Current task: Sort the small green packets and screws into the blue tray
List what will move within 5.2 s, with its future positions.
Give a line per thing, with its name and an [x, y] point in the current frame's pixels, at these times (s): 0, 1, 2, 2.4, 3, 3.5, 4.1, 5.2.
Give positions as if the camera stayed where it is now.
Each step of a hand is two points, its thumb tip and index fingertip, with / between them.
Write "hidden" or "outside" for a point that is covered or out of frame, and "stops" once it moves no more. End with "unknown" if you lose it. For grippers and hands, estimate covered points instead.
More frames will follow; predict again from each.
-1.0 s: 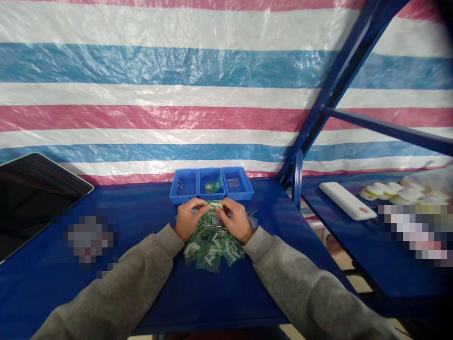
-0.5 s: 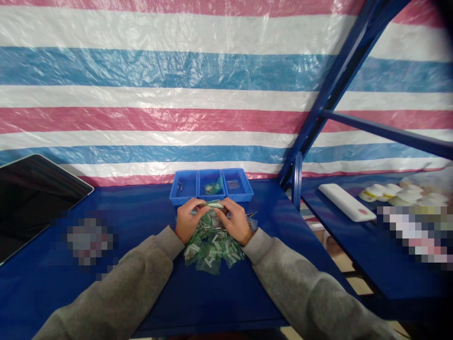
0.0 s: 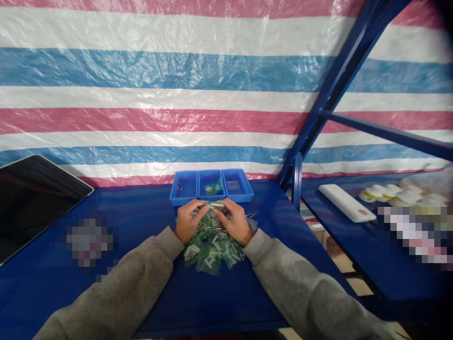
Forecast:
left hand: [208, 208]/[209, 209] [211, 209]/[209, 211] [209, 210]/[208, 201] [211, 212]/[211, 204] [204, 206]/[207, 207] [201, 206]/[204, 205] [208, 210]/[204, 207] [200, 206]/[200, 203]
right hand: [216, 210]/[214, 207] [216, 209]/[218, 214] [219, 206]/[222, 214] [224, 204]/[221, 212] [219, 208]/[218, 211] [216, 210]/[220, 219] [218, 209]/[220, 211] [224, 203]/[220, 200]

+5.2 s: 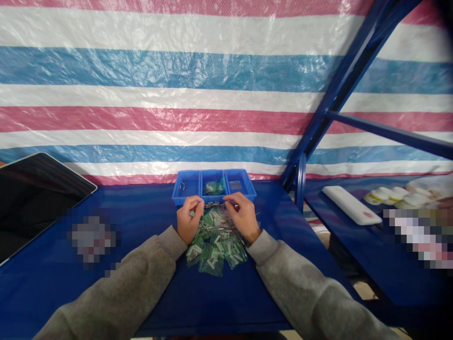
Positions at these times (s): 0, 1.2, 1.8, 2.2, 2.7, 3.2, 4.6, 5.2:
left hand: [203, 205]/[202, 203] [213, 209]/[214, 209] [213, 210]/[211, 202] [209, 207]/[211, 207] [211, 209]/[211, 204] [207, 206]/[208, 208] stops
right hand: [227, 203]/[222, 200] [223, 206]/[221, 209] [226, 203]/[223, 207] [221, 209]/[221, 197] [225, 206]/[222, 209] [222, 209]/[218, 210] stops

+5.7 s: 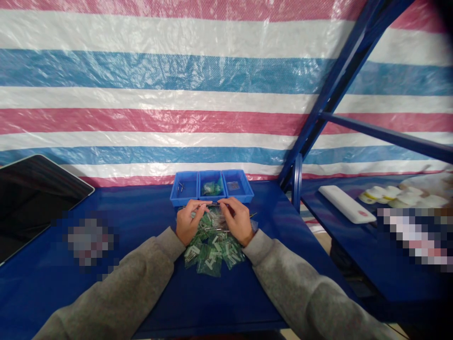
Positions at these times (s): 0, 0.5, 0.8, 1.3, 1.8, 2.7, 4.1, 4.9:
left hand: [205, 207]/[209, 204] [207, 209]/[213, 203] [206, 207]/[207, 201] [208, 209]/[209, 208] [208, 210]/[210, 211] [207, 209]/[211, 208] [213, 213]/[213, 199] [207, 208]/[207, 215]
right hand: [223, 205]/[216, 204] [225, 204]/[218, 203] [221, 208]/[216, 205] [220, 208]/[216, 211] [219, 209]/[215, 212] [224, 207]/[218, 212] [219, 208]/[215, 209] [219, 208]/[217, 214]

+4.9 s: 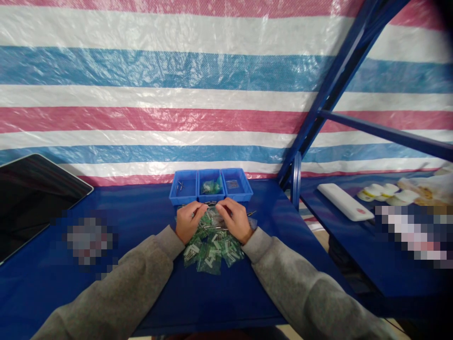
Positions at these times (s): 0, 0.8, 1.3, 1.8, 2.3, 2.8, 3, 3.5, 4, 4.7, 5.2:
long silver screw: [212, 205] [187, 180] hidden hidden hidden hidden hidden hidden hidden hidden hidden
pile of green packets and screws: [213, 245] [213, 245] [213, 245] [211, 230] [208, 225] [209, 224] [209, 225] [208, 223] [208, 229] stops
left hand: [206, 208]/[206, 214] [183, 183]/[185, 184] [209, 217]/[211, 204] [211, 257]/[209, 217] [210, 240]/[214, 218] [211, 241]/[213, 216] [211, 241]/[211, 214] [211, 239]/[210, 212] [211, 242]/[210, 214] stops
right hand: [218, 207]/[217, 213] [221, 207]/[216, 212] [224, 218]/[223, 208] [226, 245]/[229, 210] [217, 230]/[223, 203] [216, 231]/[224, 206] [217, 230]/[224, 206] [223, 223]/[227, 202] [230, 241]/[238, 237] [236, 249]/[237, 235] [233, 231]/[235, 231]

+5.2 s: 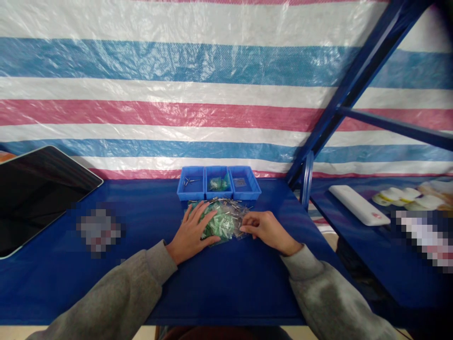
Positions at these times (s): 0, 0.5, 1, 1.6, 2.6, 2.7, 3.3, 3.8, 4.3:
small metal screw: [241, 228] [221, 199] [218, 202] [217, 198] [219, 202] [220, 201] stops
left hand: [219, 239]/[218, 212] [219, 204]/[219, 199] [216, 206]/[218, 206] [212, 202]/[214, 200] [213, 205]/[215, 202] [213, 205]/[215, 203] [213, 206]/[217, 202] [212, 204]/[217, 199] [208, 202]/[216, 194]
right hand: [240, 228]/[243, 228] [227, 197]/[226, 197] [223, 204]/[221, 206] [222, 198]/[218, 200] [227, 205]/[223, 207] [227, 205]/[222, 204] [224, 206]/[221, 209] [230, 202]/[225, 206] unknown

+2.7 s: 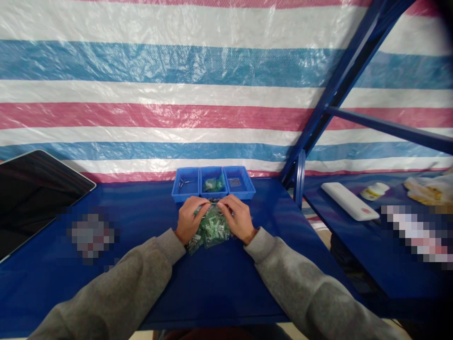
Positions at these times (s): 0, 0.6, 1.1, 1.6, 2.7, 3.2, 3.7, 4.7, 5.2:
small metal screw: [214, 203] [213, 203] [216, 201] [215, 200] [213, 204] [191, 178] hidden hidden hidden
left hand: [208, 207]/[210, 205] [207, 208]/[212, 204] [207, 206]/[211, 201] [202, 205]/[211, 196] [209, 208]/[210, 207] [188, 183]/[188, 180] [204, 207]/[201, 201] [209, 206]/[209, 203] [210, 208]/[206, 215]

